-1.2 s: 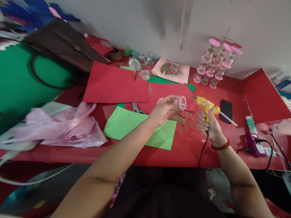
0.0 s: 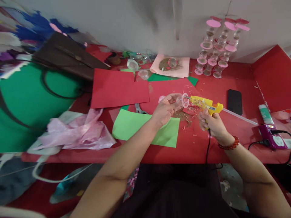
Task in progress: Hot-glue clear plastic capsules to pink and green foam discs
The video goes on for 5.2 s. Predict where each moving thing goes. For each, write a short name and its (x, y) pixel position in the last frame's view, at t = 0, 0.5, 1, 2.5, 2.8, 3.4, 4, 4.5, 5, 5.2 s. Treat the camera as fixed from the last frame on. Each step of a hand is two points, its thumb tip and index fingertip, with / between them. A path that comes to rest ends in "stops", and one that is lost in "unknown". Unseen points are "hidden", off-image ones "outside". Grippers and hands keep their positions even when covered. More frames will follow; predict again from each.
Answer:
yellow hot glue gun: (206, 104) (205, 105) (204, 106) (201, 109) stops
clear plastic capsule cup: (183, 101) (183, 100) (182, 99) (179, 96) (178, 95) stops
left hand: (182, 101)/(180, 97) (182, 101)/(179, 97) (182, 101)/(179, 96) (177, 100)/(174, 92) (176, 99)/(172, 91) (175, 99)/(170, 90) stops
right hand: (203, 108)/(205, 118) (201, 108)/(200, 116) (199, 111)/(199, 118) (192, 114)/(188, 110) (192, 114)/(188, 111) (195, 116)/(192, 119) (193, 115)/(189, 115) (192, 114)/(189, 113) unknown

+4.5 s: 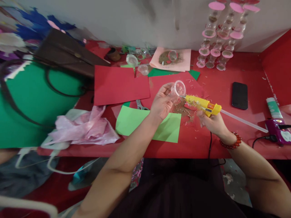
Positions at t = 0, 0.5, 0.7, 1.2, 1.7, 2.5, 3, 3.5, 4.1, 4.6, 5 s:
yellow hot glue gun: (202, 104) (203, 104) (203, 104) (203, 104) (204, 102) (202, 104) (202, 104) (204, 102) (216, 91) (213, 93) (217, 93)
clear plastic capsule cup: (179, 89) (178, 89) (178, 89) (177, 89) (176, 88) (177, 89) (177, 89) (176, 89) (168, 78) (170, 132) (171, 132)
left hand: (177, 94)/(172, 85) (176, 93)/(171, 84) (176, 94)/(170, 84) (175, 92)/(170, 84) (172, 89)/(170, 83) (173, 90)/(171, 83) (173, 90)/(171, 83) (171, 88)/(171, 83) (157, 76)/(161, 70) (170, 135)/(177, 130) (169, 137)/(177, 130)

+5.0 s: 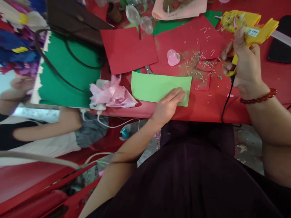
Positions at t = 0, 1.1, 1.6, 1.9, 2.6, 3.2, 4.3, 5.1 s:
yellow hot glue gun: (246, 29) (234, 36) (245, 30) (259, 20) (276, 16) (245, 20) (244, 16) (248, 11)
clear plastic capsule cup: (181, 96) (174, 85) (188, 59) (192, 60) (192, 62) stops
left hand: (180, 101)/(188, 94) (168, 81)/(172, 76) (193, 64)/(190, 53) (190, 56)/(193, 42) (258, 62)/(251, 59) (245, 40)/(240, 47) (242, 39)/(228, 53) (249, 33)/(235, 50)
right hand: (235, 16)/(230, 52) (226, 30)/(223, 55) (224, 46)/(227, 55) (248, 25)/(236, 43) outside/(247, 44) (273, 22)/(273, 22) (265, 40)/(268, 39) (264, 36)/(280, 35)

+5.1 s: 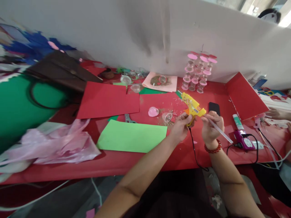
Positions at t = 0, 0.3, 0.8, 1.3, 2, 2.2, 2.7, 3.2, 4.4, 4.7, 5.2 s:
yellow hot glue gun: (193, 105) (195, 106) (208, 104) (211, 104) (215, 109) (214, 110) (213, 105) (205, 102) (188, 112) (185, 116) (184, 120)
clear plastic capsule cup: (167, 117) (167, 117) (167, 117) (167, 117) (167, 117) (167, 117) (167, 117) (166, 117) (161, 107) (164, 108) (162, 110)
left hand: (195, 113)/(191, 117) (195, 112)/(193, 115) (193, 113)/(193, 119) (195, 114)/(198, 119) (201, 118)/(200, 121) (201, 118)/(199, 122) (202, 119)/(201, 121) (165, 120)/(167, 110) (158, 104)/(160, 101) (160, 103)/(164, 104) (157, 102)/(166, 107)
right hand: (201, 116)/(206, 116) (192, 110)/(191, 114) (208, 106)/(200, 112) (216, 105)/(205, 117) (228, 111)/(211, 119) (226, 112)/(211, 120) (222, 109)/(209, 117) (210, 103)/(201, 114) (186, 117)/(182, 120) (179, 122)/(181, 125) (177, 126)/(178, 126)

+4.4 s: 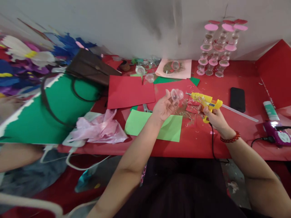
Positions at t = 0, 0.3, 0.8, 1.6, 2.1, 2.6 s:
yellow hot glue gun: (206, 101) (203, 105) (202, 109) stops
left hand: (172, 93)/(175, 90) (175, 91)/(179, 93) (172, 91)/(181, 96) (171, 90)/(180, 97) (171, 90)/(179, 96) (172, 91)/(181, 98)
right hand: (204, 107)/(199, 110) (196, 112)/(197, 115) (193, 116)/(194, 116) (192, 117)/(191, 118) (193, 116)/(193, 118) (194, 116)/(192, 116)

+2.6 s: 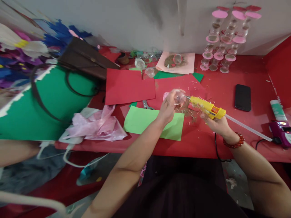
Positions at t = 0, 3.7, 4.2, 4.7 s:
yellow hot glue gun: (207, 107) hidden (200, 112) (200, 110)

